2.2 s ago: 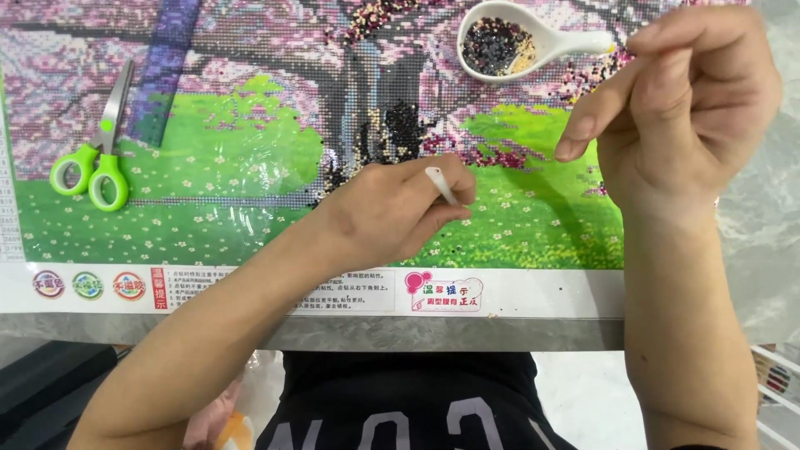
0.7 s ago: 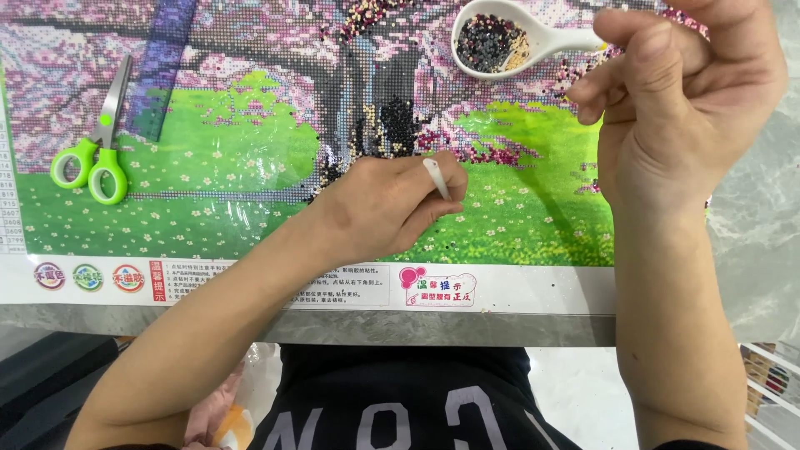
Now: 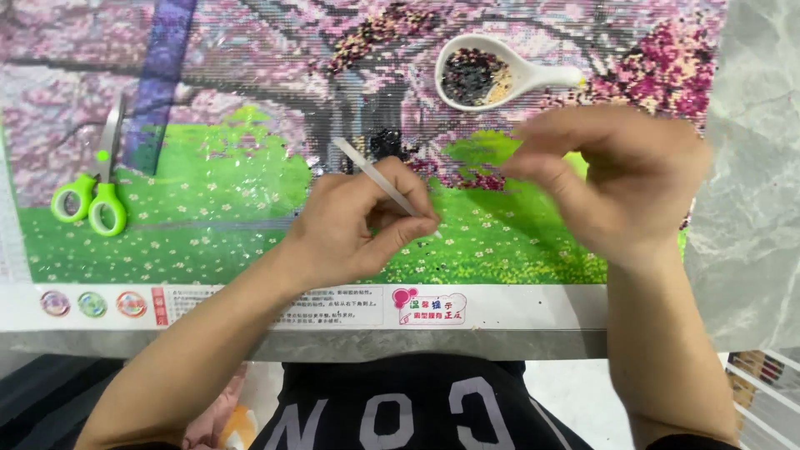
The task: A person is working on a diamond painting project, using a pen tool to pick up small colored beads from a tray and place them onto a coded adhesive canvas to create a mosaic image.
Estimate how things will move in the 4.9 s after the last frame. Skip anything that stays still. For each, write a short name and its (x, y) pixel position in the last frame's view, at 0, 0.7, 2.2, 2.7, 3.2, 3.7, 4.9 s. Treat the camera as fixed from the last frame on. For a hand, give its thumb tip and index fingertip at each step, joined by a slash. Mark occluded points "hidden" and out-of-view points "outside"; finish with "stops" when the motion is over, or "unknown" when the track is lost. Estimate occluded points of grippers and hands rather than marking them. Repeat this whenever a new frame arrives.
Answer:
translucent white drill pen: (385, 185) (346, 214) (365, 229) (348, 225) (328, 211) (314, 209) (271, 175)
left hand: (436, 226)/(426, 216) (410, 246)/(398, 232) (415, 251)/(407, 245) (391, 254)/(384, 240) (379, 239)/(368, 226) (396, 217)/(373, 205) (428, 210)/(389, 186)
right hand: (512, 151)/(518, 144) (434, 256)/(439, 249) (440, 265)/(445, 260) (435, 266)/(441, 257) (432, 274)/(429, 254) (485, 239)/(486, 215) (520, 161)/(522, 142)

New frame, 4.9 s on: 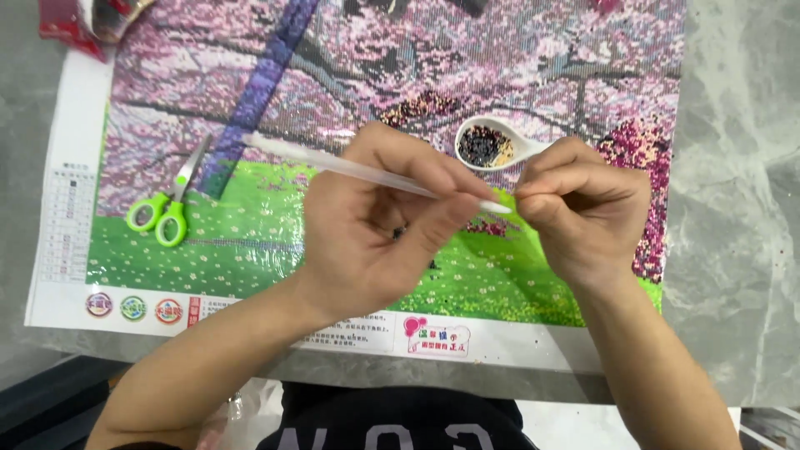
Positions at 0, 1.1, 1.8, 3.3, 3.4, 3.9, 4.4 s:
translucent white drill pen: (378, 176) (433, 205) (423, 126) (389, 170) (390, 171) (386, 171) (379, 169)
small dark wax piece: hidden hidden hidden (495, 203) (495, 203) (493, 206) (485, 224)
tiny black bead: hidden hidden hidden (518, 159) (518, 160) (513, 166) (498, 174)
left hand: (470, 204)/(447, 189) (508, 190)/(506, 187) (497, 146)/(478, 138) (459, 191)/(445, 182) (457, 190)/(443, 181) (457, 193)/(443, 182) (452, 184)/(432, 169)
right hand: (522, 201)/(524, 190) (536, 191)/(516, 175) (522, 186)/(500, 150) (499, 208)/(512, 144) (499, 209)/(511, 144) (497, 214)/(505, 149) (493, 228)/(494, 157)

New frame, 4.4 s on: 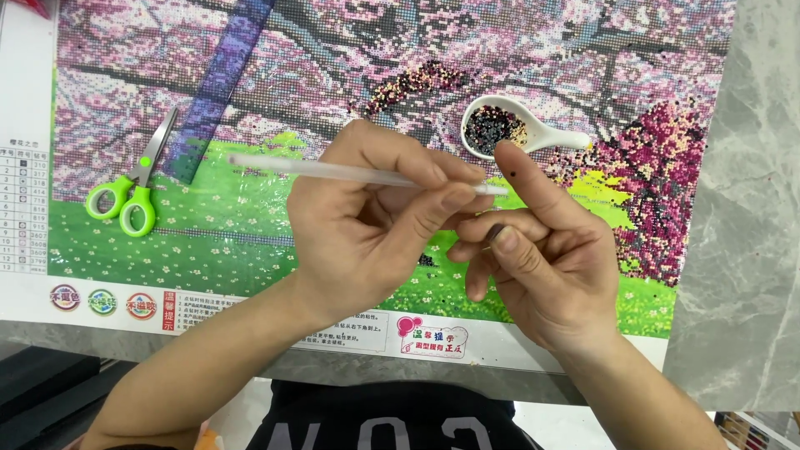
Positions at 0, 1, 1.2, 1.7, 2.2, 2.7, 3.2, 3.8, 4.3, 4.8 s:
translucent white drill pen: (369, 175) (371, 178) (365, 171) (372, 171) (381, 164) (386, 167) (388, 149) (395, 178) (384, 182) (366, 225)
small dark wax piece: (494, 233) (487, 238) (490, 237) (489, 237) (490, 234) (489, 234) (487, 236) (483, 237) (473, 248) (478, 288)
left hand: (459, 197)/(435, 177) (459, 191)/(440, 174) (456, 184)/(430, 167) (462, 184)/(440, 170) (466, 183)/(442, 164) (472, 182)/(449, 166) (467, 175)/(441, 157) (476, 189)/(458, 177) (463, 197)/(447, 187) (434, 251)/(423, 237)
right hand: (504, 240)/(508, 151) (496, 245)/(496, 158) (498, 246)/(499, 157) (497, 243)/(498, 155) (499, 240)/(496, 152) (498, 243)/(496, 149) (495, 244)/(496, 145) (492, 245)/(496, 144) (481, 256)/(482, 147) (485, 293)/(471, 206)

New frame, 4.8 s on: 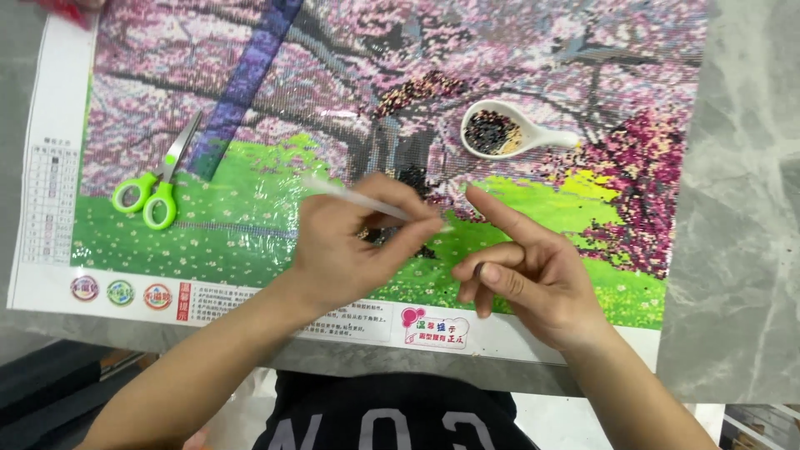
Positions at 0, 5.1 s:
translucent white drill pen: (378, 205) (311, 227)
left hand: (439, 228)/(429, 216) (296, 349)/(305, 309)
right hand: (486, 271)/(472, 196) (534, 217)/(550, 198)

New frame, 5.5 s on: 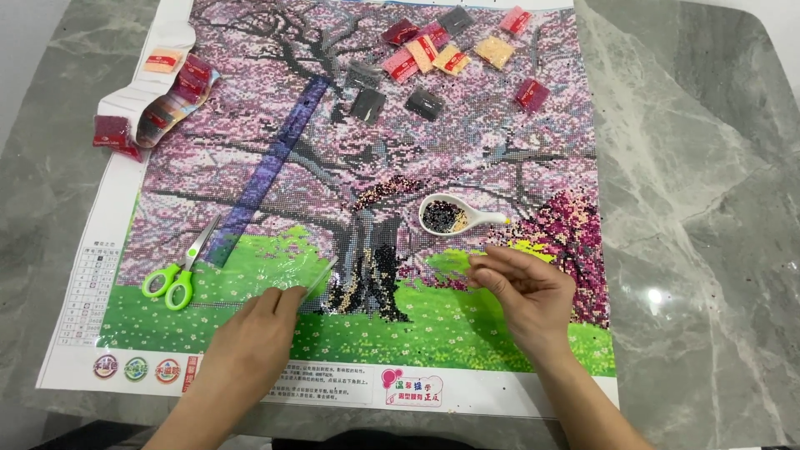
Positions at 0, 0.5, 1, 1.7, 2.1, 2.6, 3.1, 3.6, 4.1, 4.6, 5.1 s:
translucent white drill pen: (306, 291) (374, 273) (406, 276) (406, 269) (414, 270) (410, 280) (399, 269) (378, 260) (380, 255) (384, 267) (367, 253)
small dark wax piece: hidden hidden (454, 292) (455, 292) (455, 294) (462, 288) (466, 283) (470, 276) (462, 271) (464, 273) hidden
left hand: (277, 326)/(298, 295) (397, 297)/(402, 286) (435, 283)/(437, 276) (429, 283)/(434, 276) (430, 282)/(434, 276) (433, 287)/(436, 280) (375, 303)/(381, 290) (423, 278)/(414, 264) (422, 268)/(419, 257) (424, 276)/(422, 267) (405, 256)/(387, 245)
right hand: (479, 276)/(485, 248) (461, 289)/(463, 241) (459, 298)/(462, 250) (459, 299)/(458, 258) (458, 296)/(461, 257) (464, 290)/(465, 258) (482, 274)/(492, 264) (477, 281)/(487, 258) (470, 274)/(473, 240) (471, 276)/(476, 246) (491, 316)/(480, 210)

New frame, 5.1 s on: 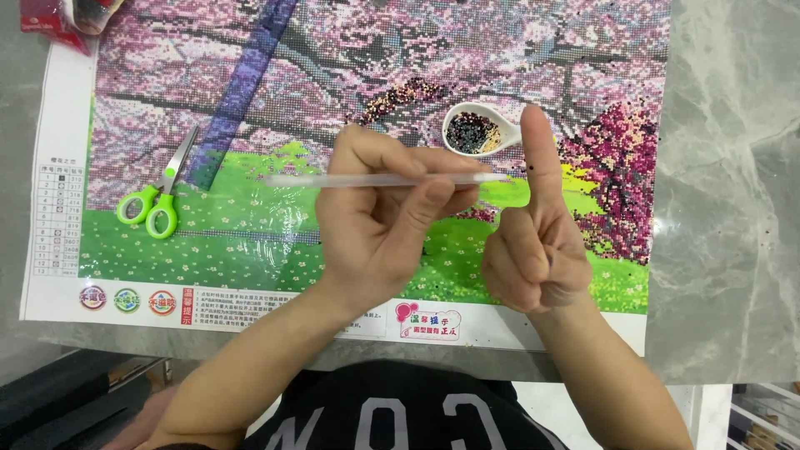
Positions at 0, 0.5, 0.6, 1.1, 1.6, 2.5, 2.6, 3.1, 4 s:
translucent white drill pen: (390, 179) (412, 198) (414, 199) (411, 189) (384, 175) (386, 191) stops
small dark wax piece: hidden hidden hidden (528, 286) (493, 242) (505, 249) (504, 248) stops
tiny black bead: (531, 167) (522, 187) (523, 188) hidden hidden hidden hidden hidden hidden
left hand: (443, 184)/(418, 169) (449, 197)/(423, 187) (451, 198)/(423, 189) (443, 187)/(416, 181) (422, 182)/(397, 170) (443, 210)/(405, 190) stops
right hand: (547, 261)/(531, 124) (537, 291)/(525, 134) (536, 292)/(528, 138) (524, 281)/(519, 132) (508, 249)/(549, 156) (521, 253)/(536, 182) (520, 252)/(535, 184) (516, 247)/(534, 186) (516, 245)/(532, 193)

